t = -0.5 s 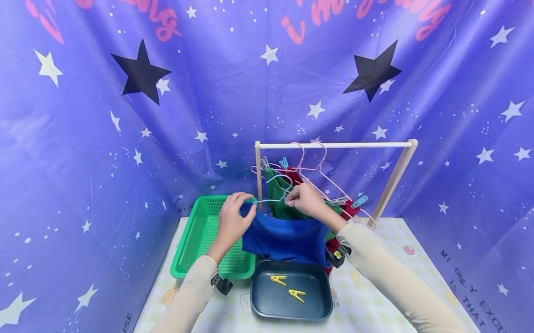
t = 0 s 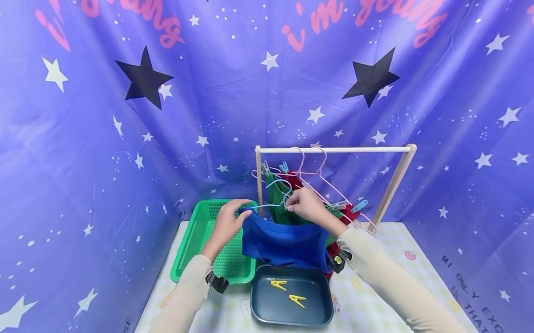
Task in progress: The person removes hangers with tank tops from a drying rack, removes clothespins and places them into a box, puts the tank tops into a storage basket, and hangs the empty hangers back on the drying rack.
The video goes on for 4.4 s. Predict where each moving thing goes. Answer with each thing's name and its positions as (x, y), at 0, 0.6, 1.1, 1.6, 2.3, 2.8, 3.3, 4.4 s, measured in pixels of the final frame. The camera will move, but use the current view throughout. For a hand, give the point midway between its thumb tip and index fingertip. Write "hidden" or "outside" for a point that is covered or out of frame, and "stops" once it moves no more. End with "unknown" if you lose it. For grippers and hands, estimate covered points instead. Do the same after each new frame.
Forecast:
light blue wire hanger: (281, 207) (282, 207) (284, 206) (284, 205) (286, 205) (287, 205) (289, 204) (287, 196)
left hand: (259, 207) (257, 207) (255, 207) (252, 206) (245, 207) (238, 208) (236, 207) (226, 208)
right hand: (294, 208) (294, 207) (296, 208) (296, 207) (299, 207) (301, 208) (303, 208) (307, 196)

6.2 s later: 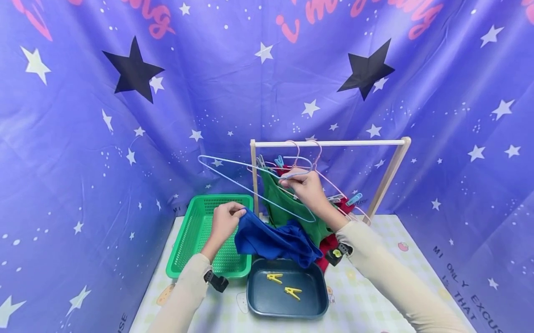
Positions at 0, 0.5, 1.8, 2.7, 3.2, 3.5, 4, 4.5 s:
blue tank top: (275, 240) (275, 242) (275, 241) (279, 227) (278, 218) (275, 209) (272, 198) (262, 182)
light blue wire hanger: (269, 183) (282, 197) (288, 206) (295, 212) (299, 214) (300, 216) stops
left hand: (252, 210) (249, 211) (250, 204) (267, 171) (267, 157) (266, 142) (263, 120) (255, 89)
right hand: (287, 182) (295, 193) (299, 204) (308, 208) (310, 210) stops

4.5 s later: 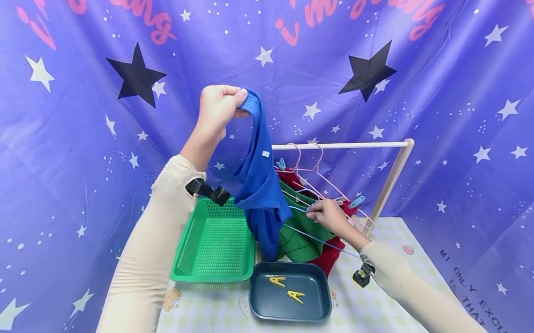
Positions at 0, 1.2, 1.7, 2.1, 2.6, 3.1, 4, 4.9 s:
blue tank top: (262, 185) hidden (204, 171) (207, 177) (220, 184) (217, 183) (218, 205) (217, 219)

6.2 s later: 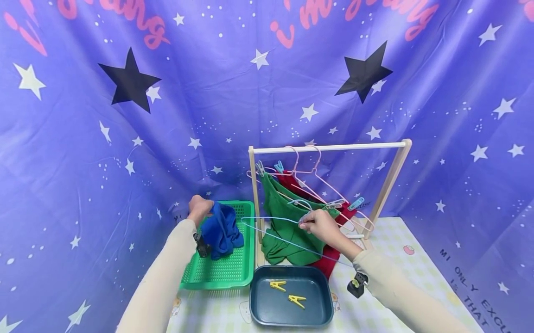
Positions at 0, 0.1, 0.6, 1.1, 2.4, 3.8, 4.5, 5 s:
light blue wire hanger: (295, 229) (295, 229) (294, 230) (294, 231) (293, 231) (291, 213) (328, 158) (380, 162)
left hand: (215, 205) (216, 209) (220, 221) (217, 230) (223, 231) (247, 239) (258, 249) (258, 247)
right hand: (307, 226) (307, 226) (305, 226) (306, 228) (304, 228) (304, 208) (355, 155) (402, 154)

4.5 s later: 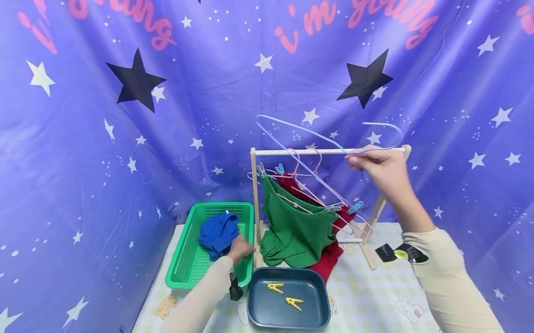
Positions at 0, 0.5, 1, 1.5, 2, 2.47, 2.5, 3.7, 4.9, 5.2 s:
light blue wire hanger: (330, 161) (379, 165) (409, 169) (402, 180) (385, 180) (377, 180) (377, 181) (373, 188) (373, 185) (380, 187)
right hand: (356, 158) (402, 158) (434, 162) (423, 176) (402, 172) (395, 171) (395, 171) (388, 179) (394, 169) (383, 157)

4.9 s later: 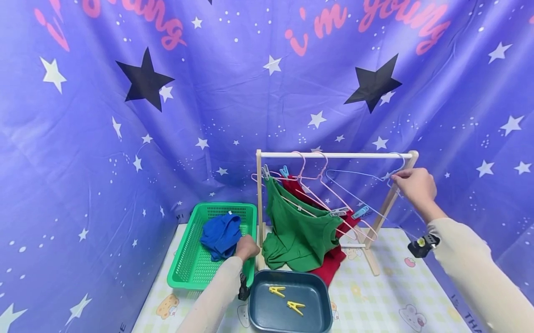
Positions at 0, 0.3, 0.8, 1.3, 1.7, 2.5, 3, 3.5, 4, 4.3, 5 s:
green tank top: (299, 232) (299, 232) (299, 232) (299, 232) (299, 232) (299, 232) (299, 232) (300, 229) (302, 230) (305, 232) (312, 237)
pink wire hanger: (300, 184) (300, 184) (300, 184) (300, 184) (300, 184) (300, 184) (300, 184) (303, 182) (309, 185) (317, 190) (330, 203)
right hand: (401, 175) (391, 162) (344, 171) (319, 179) (312, 184) (309, 187) (309, 186) (312, 182) (320, 186) (328, 192) (343, 203)

